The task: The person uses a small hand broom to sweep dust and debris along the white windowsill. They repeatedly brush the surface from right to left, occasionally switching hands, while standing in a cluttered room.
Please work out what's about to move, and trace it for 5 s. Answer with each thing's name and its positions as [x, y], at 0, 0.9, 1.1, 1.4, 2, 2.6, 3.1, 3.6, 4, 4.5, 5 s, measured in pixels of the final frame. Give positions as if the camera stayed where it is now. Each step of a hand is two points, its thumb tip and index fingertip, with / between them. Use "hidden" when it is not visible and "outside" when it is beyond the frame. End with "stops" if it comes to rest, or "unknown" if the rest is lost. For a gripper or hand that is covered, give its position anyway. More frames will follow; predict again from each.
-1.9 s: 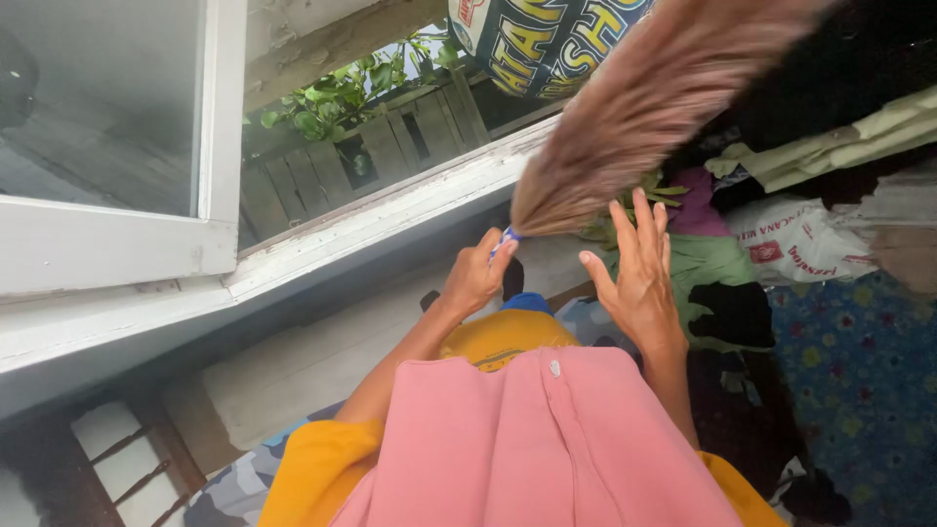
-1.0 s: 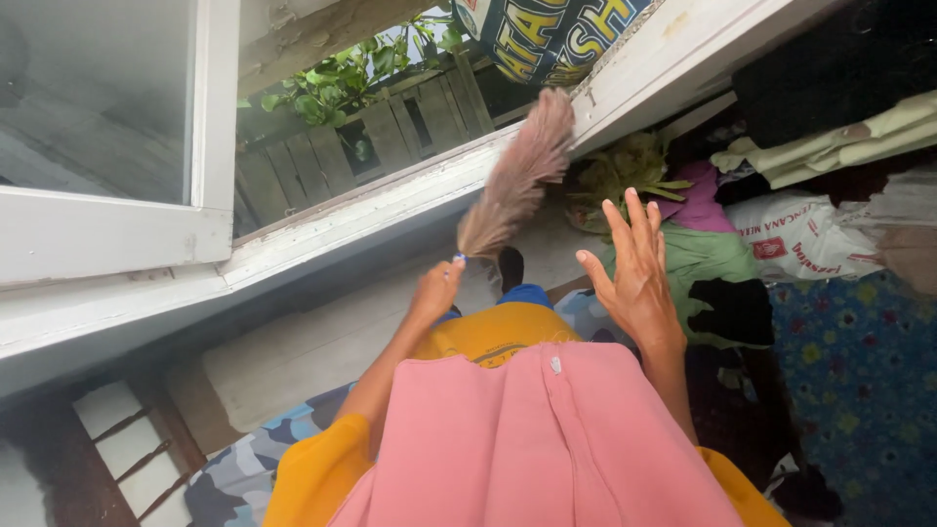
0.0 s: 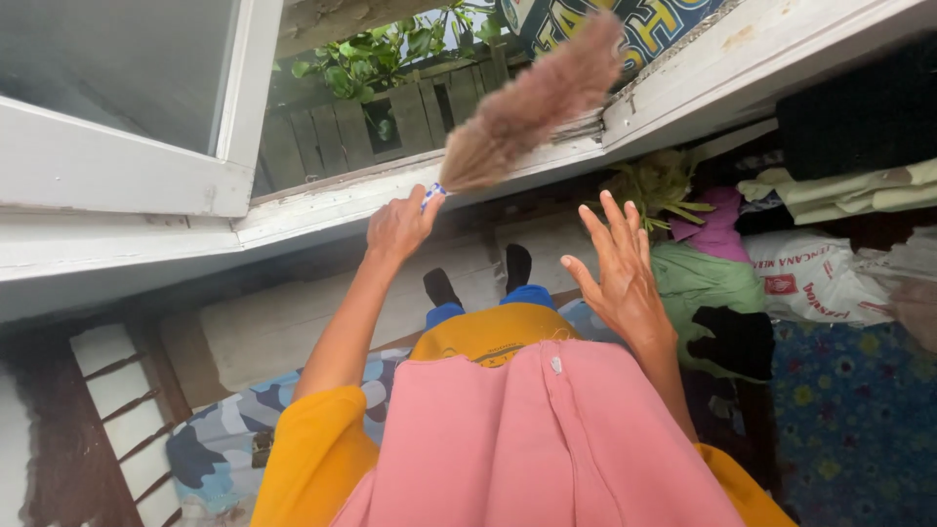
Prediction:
brown feather duster with blue handle: [505, 127] [367, 213] [290, 236] [353, 194] [379, 125] [357, 201] [335, 175] [344, 196] [383, 206] [486, 140] [575, 183]
left hand: [443, 199]/[422, 206] [358, 294]/[361, 310] [323, 313]/[335, 324] [379, 306]/[364, 282] [314, 313]/[260, 283] [182, 420]/[100, 405] [168, 430]/[91, 414] [178, 414]/[106, 396] [196, 386]/[122, 361] [251, 336]/[187, 289] [303, 296]/[248, 238]
right hand: [566, 261]/[581, 212] [483, 265]/[477, 217] [452, 280]/[439, 234] [402, 293]/[401, 266] [428, 236]/[438, 239] [428, 206]/[435, 194] [407, 196]/[414, 185] [412, 204]/[425, 193] [454, 221]/[465, 210] [535, 214]/[537, 206] [570, 266]/[580, 262]

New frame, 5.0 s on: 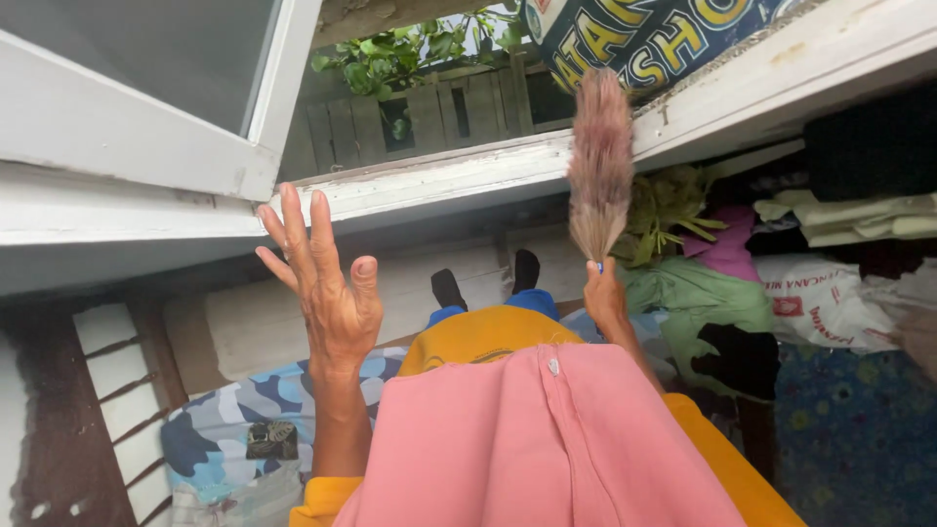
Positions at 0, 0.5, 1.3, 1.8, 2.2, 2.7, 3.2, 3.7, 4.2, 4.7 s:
brown feather duster with blue handle: [600, 183] [564, 200] [665, 149] [558, 184] [523, 145] [433, 164] [397, 127] [345, 165] [348, 160] [357, 137]
left hand: [368, 256]/[318, 195] [388, 247]/[351, 176] [398, 239]/[365, 167] [404, 227]/[366, 159] [357, 235]/[307, 173] [276, 282]/[215, 238] [232, 322]/[167, 291] [231, 329]/[169, 300] [237, 325]/[176, 292] [241, 314]/[180, 280]
right hand: [591, 263]/[599, 261] [570, 271]/[567, 276] [651, 247]/[658, 247] [582, 256]/[588, 253] [569, 204]/[574, 195] [514, 181]/[518, 176] [463, 155]/[472, 148] [432, 172]/[440, 166] [420, 177]/[430, 168] [417, 155]/[424, 145]

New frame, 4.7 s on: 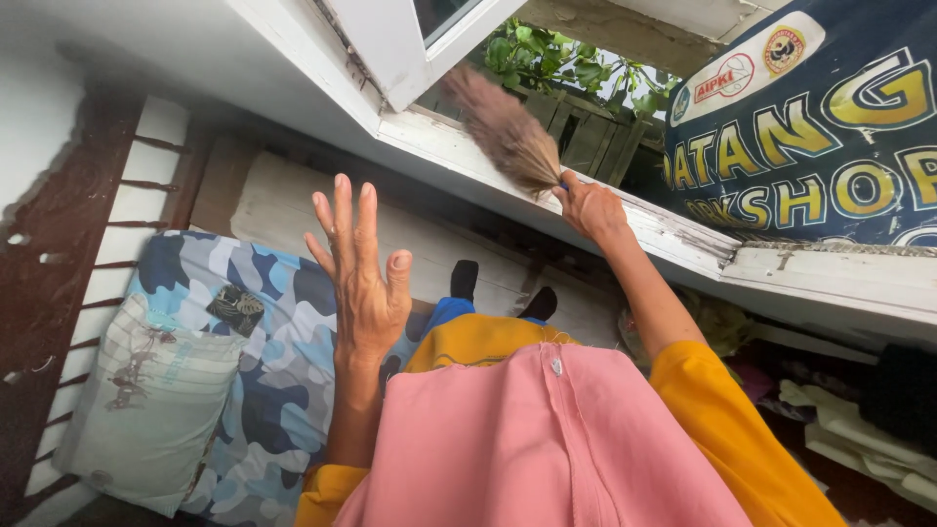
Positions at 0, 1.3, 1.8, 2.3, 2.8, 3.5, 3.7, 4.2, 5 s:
brown feather duster with blue handle: [515, 143] [560, 8] [572, 35] [520, 168] [518, 128] [535, 77] [489, 36] [474, 148] [543, 160]
left hand: [403, 250]/[369, 190] [377, 244]/[344, 190] [379, 241]/[346, 184] [380, 245]/[350, 190] [381, 252]/[352, 196] [379, 252]/[353, 198] [380, 256]/[357, 195] [365, 254]/[336, 202] [398, 249]/[375, 193]
right hand: [555, 190]/[562, 184] [541, 54]/[529, 57] [544, 108]/[530, 109] [548, 222]/[554, 223] [560, 205]/[565, 202] [570, 175]/[574, 165] [536, 109]/[540, 107] [539, 191]/[544, 187] [577, 217]/[581, 213]

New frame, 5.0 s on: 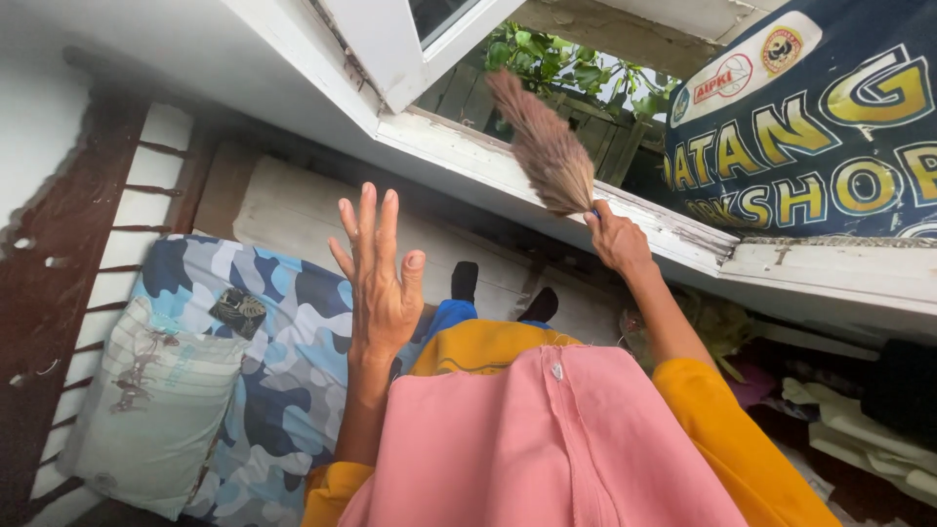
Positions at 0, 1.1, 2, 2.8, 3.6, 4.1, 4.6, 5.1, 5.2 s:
brown feather duster with blue handle: [553, 158] [697, 229] [660, 260] [923, 313] [726, 269] [665, 249] [672, 214] [562, 152] [553, 173]
left hand: [416, 250]/[392, 195] [571, 204]/[570, 146] [593, 200]/[606, 145] [607, 204]/[619, 150] [621, 213]/[633, 158] [611, 215]/[622, 159] [546, 193]/[542, 132] [471, 210]/[449, 153] [463, 211]/[438, 157]
right hand: [588, 215]/[592, 211] [681, 310]/[680, 308] [622, 318]/[611, 319] [820, 349]/[834, 353] [688, 330]/[686, 332] [633, 307]/[627, 315] [673, 287]/[676, 282] [631, 228]/[631, 220] [619, 220]/[621, 217]

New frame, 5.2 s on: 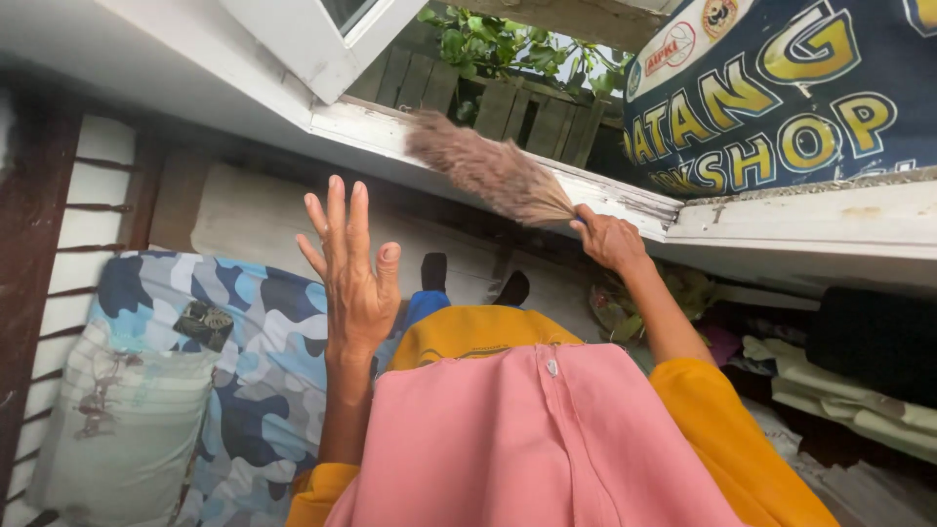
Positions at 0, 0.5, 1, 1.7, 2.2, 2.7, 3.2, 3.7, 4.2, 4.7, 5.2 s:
brown feather duster with blue handle: [505, 179] [511, 143] [469, 123] [473, 126] [489, 151] [561, 161] [629, 178] [660, 241] [632, 245] [625, 250] [648, 204]
left hand: [392, 243]/[361, 189] [370, 253]/[335, 204] [387, 254]/[340, 206] [387, 251]/[341, 203] [389, 241]/[351, 193] [425, 232]/[394, 180] [484, 220]/[467, 164] [524, 211]/[518, 153] [521, 217]/[525, 160] [506, 217]/[510, 160] [466, 214]/[461, 156]
right hand: [575, 222]/[578, 217] [555, 190]/[562, 184] [540, 182]/[542, 174] [526, 177]/[531, 171] [560, 198]/[563, 194] [607, 227]/[610, 222] [653, 260]/[655, 253] [647, 302]/[645, 300] [612, 314]/[599, 316] [591, 312]/[590, 315] [652, 278]/[659, 272]

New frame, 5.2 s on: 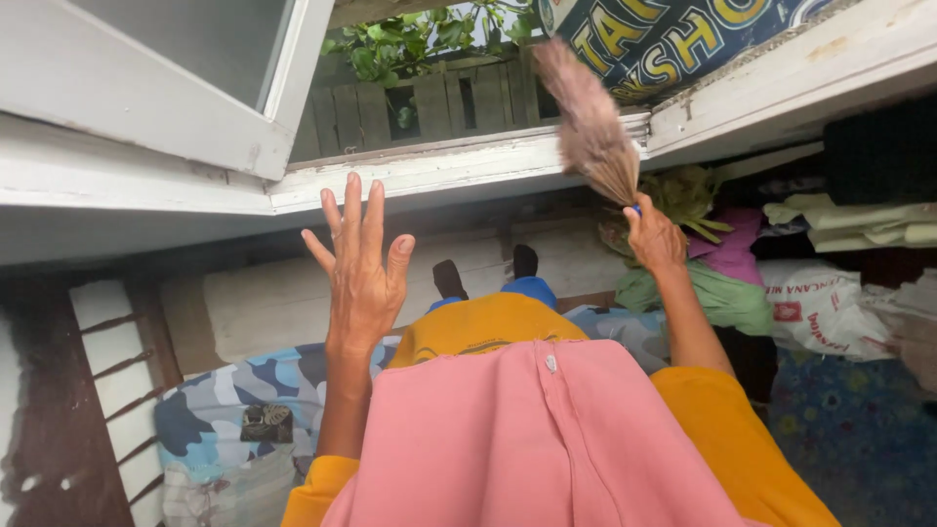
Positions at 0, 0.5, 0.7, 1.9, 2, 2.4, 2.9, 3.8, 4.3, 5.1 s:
brown feather duster with blue handle: [597, 139] [522, 160] [502, 123] [363, 128] [384, 144] [360, 141] [415, 77] [352, 152] [294, 20] [425, 106]
left hand: [408, 237]/[380, 183] [389, 247]/[354, 196] [379, 250]/[335, 206] [330, 293]/[274, 276] [331, 292]/[276, 275] [330, 291]/[275, 273] [321, 291]/[265, 272] [314, 294]/[265, 269] [328, 281]/[280, 252] [352, 254]/[308, 220]
right hand: [629, 209]/[635, 200] [596, 203]/[598, 191] [567, 181]/[569, 170] [459, 136]/[462, 128] [459, 138]/[463, 130] [435, 140]/[438, 131] [472, 111]/[480, 105] [433, 155]/[436, 144] [366, 66]/[367, 58] [500, 129]/[500, 120]

